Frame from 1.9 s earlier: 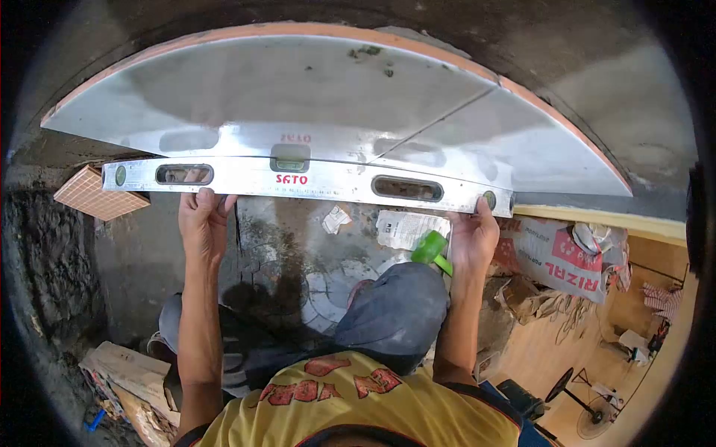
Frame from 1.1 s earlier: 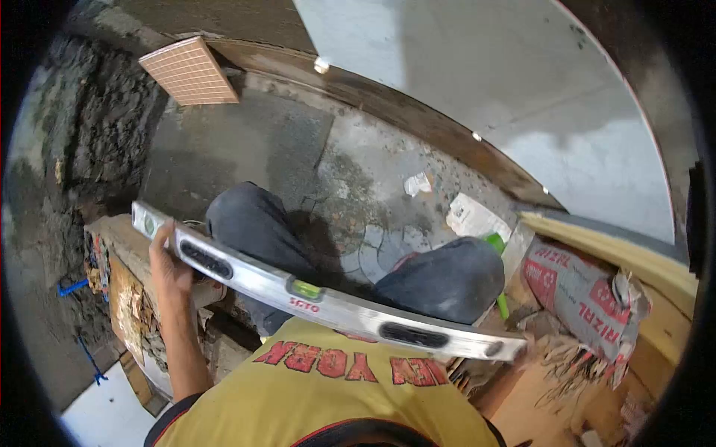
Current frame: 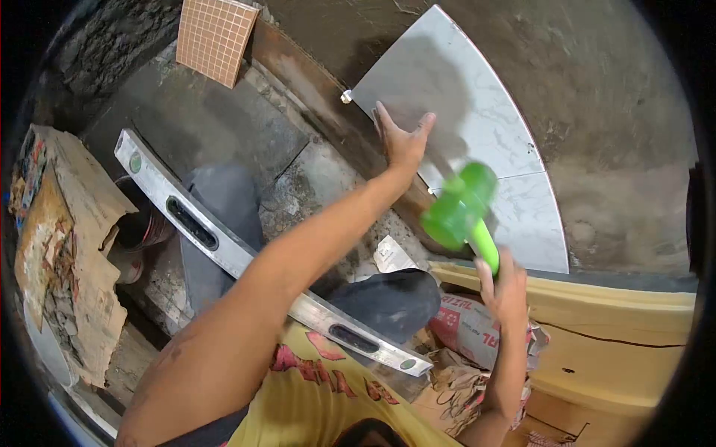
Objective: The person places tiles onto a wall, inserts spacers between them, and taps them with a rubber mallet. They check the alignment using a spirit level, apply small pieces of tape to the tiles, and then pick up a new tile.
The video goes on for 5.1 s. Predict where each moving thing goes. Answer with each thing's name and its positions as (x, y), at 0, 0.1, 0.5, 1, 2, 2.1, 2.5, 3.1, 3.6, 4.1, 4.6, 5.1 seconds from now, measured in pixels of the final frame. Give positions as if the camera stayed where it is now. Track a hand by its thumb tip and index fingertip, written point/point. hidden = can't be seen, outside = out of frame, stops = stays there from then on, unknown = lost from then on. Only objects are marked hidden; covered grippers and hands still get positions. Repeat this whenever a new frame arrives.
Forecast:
green rubber mallet: (470, 220) (429, 166) (399, 117) (384, 135) (400, 105) (397, 102) (390, 98) (419, 126) (431, 157) (419, 141) (358, 136) (413, 119)
left hand: (431, 117)/(376, 106) (439, 122)/(390, 111) (445, 126)/(424, 131) (446, 124)/(416, 129) (439, 131)/(400, 115) (435, 131)/(396, 111) (438, 123)/(394, 107) (444, 129)/(440, 135) (423, 149)/(420, 136) (441, 151)/(431, 146) (422, 145)/(399, 123) (443, 149)/(424, 140)
right hand: (480, 262)/(494, 249) (461, 220)/(478, 210) (436, 143)/(447, 126) (428, 154)/(440, 131) (437, 133)/(461, 127) (435, 132)/(460, 127) (433, 130)/(454, 122) (465, 172)/(489, 166) (477, 198)/(497, 192) (469, 194)/(488, 188) (417, 161)/(439, 150) (451, 157)/(471, 151)

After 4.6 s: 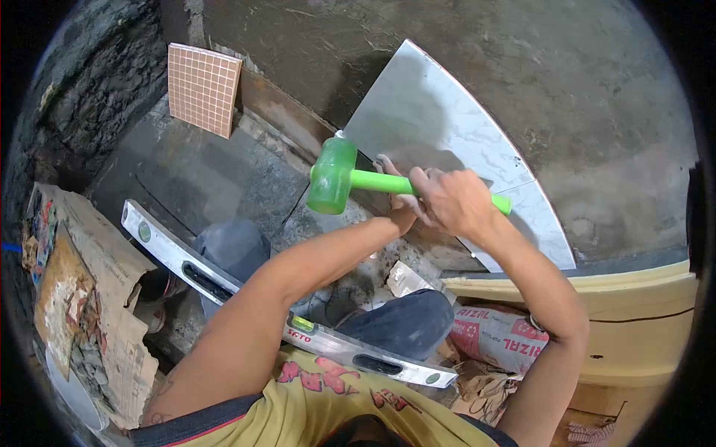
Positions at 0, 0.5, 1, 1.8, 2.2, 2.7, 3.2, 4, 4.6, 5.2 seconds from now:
green rubber mallet: (354, 179) (403, 155) (449, 208) (414, 234) (419, 222) (444, 212) (513, 257) (412, 233) (413, 229) (424, 248)
left hand: (416, 173)/(391, 155) (435, 175)/(416, 168) (426, 175)/(417, 169) (447, 137)/(419, 144) (441, 133)/(417, 143) (445, 134)/(416, 144) (446, 219)/(427, 208) (447, 157)/(424, 162) (441, 153)/(424, 162) (518, 186)/(501, 178)
right hand: (410, 196)/(429, 182) (442, 186)/(460, 176) (477, 244)/(492, 238) (448, 267)/(462, 263) (454, 251)/(467, 246) (465, 245)/(477, 245) (507, 285)/(512, 288) (445, 256)/(457, 252) (441, 257)/(453, 255) (452, 277)/(465, 273)

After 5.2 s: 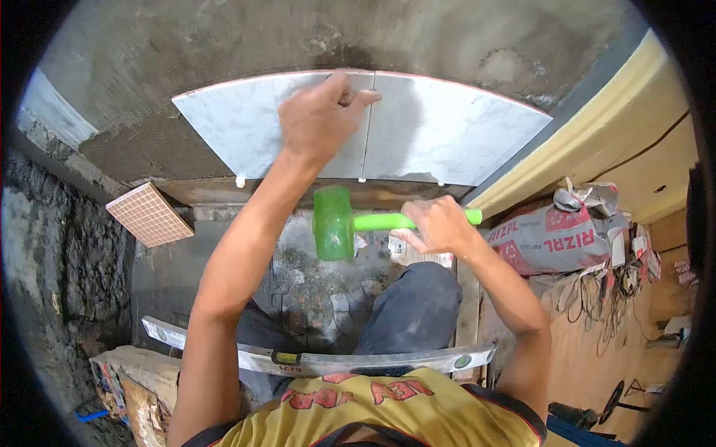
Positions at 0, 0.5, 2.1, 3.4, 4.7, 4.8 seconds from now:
silver spirit level: (293, 363) (293, 363) (293, 363) (95, 185) (310, 183) (309, 183)
green rubber mallet: (355, 222) (345, 231) hidden (446, 253) stops
left hand: (367, 95)/(333, 108) (370, 106)/(337, 126) unknown

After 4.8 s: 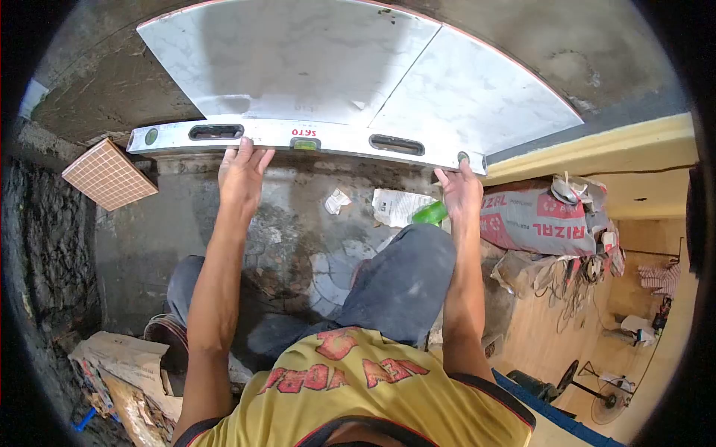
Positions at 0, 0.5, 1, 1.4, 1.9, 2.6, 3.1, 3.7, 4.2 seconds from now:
silver spirit level: (304, 136) (310, 141) (309, 138) (308, 138) (303, 149) (298, 170) (314, 330) (322, 333) (322, 333)
green rubber mallet: (431, 213) (431, 213) (431, 213) (431, 213) (431, 213) (431, 213) (431, 213) (431, 213) (529, 202)
left hand: (245, 138)/(250, 132) (247, 139)/(249, 133) (251, 138)/(252, 131) (263, 138)/(260, 133) (274, 139)/(269, 137) (269, 173)/(264, 168) (281, 351)/(283, 350) (414, 38)/(386, 76) (255, 115)/(258, 128)
right hand: (463, 159)/(456, 153) (465, 156)/(457, 149) (462, 157)/(458, 150) (458, 160)/(456, 155) (458, 158)/(454, 154) (457, 187)/(450, 183) (445, 245)/(446, 233) (457, 244)/(456, 237) (534, 223)/(533, 208)

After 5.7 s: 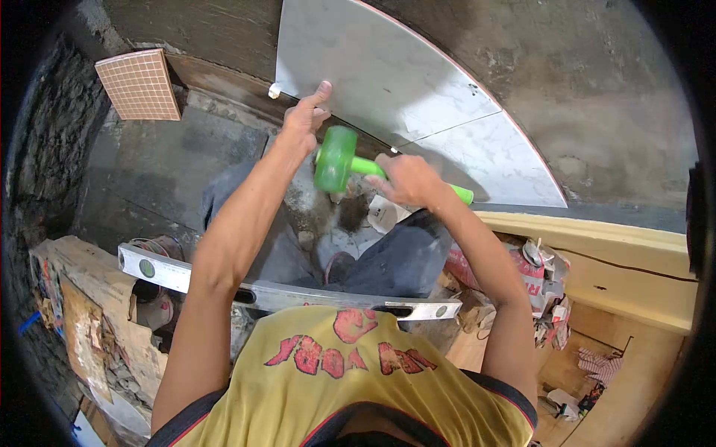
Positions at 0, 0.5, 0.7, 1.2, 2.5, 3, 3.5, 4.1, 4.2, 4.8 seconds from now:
green rubber mallet: (354, 164) (361, 154) (347, 193) (372, 153) (319, 100) (348, 116) (366, 121) (487, 244) (490, 248) (432, 265)
left hand: (328, 84)/(318, 98) (328, 86)/(316, 99) (327, 85)/(316, 96) (320, 85)/(321, 99) (322, 89)/(323, 87) (319, 95)/(327, 96) (320, 90)/(330, 93) (448, 124)/(463, 97) (474, 126)/(500, 108) (427, 134)/(427, 132)
right hand: (372, 178)/(386, 166) (374, 178)/(390, 168) (366, 204)/(377, 188) (398, 172)/(416, 163) (337, 127)/(363, 119) (366, 140)/(388, 132) (390, 154)/(407, 146) (482, 264)/(479, 262) (487, 269)/(485, 269) (425, 280)/(423, 279)

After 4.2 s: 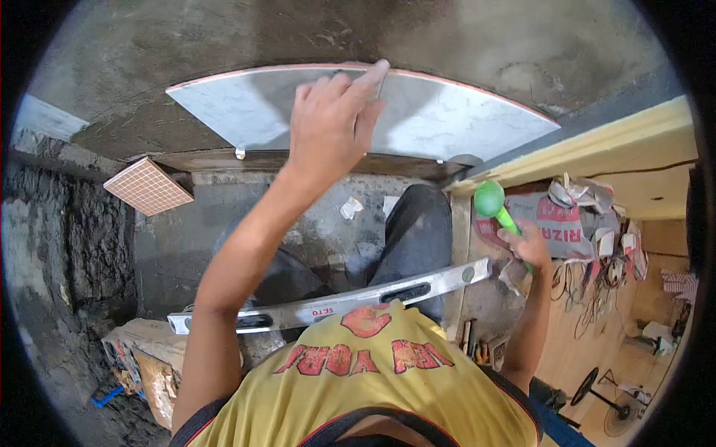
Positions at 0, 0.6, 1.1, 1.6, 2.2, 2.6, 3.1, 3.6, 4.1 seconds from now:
silver spirit level: (324, 308) (324, 308) (316, 294) (316, 194) (322, 158) (318, 155) (316, 156) (324, 156) (323, 161)
green rubber mallet: (498, 210) (468, 244) stops
left hand: (363, 106)/(373, 72) (315, 144)/(312, 143) (191, 305)/(195, 302) (194, 190)/(198, 185) (245, 157)/(246, 154) (268, 152)/(268, 147) (272, 152)/(273, 148) (275, 154)/(273, 151) (274, 160)/(274, 156)
right hand: (502, 234)/(503, 235) (466, 261)/(465, 261) (499, 264)/(482, 252) (490, 204)/(483, 195) (460, 171)/(458, 167) (462, 169)/(457, 167) (462, 169)/(459, 166) (461, 170)/(458, 168) (456, 174)/(453, 172)

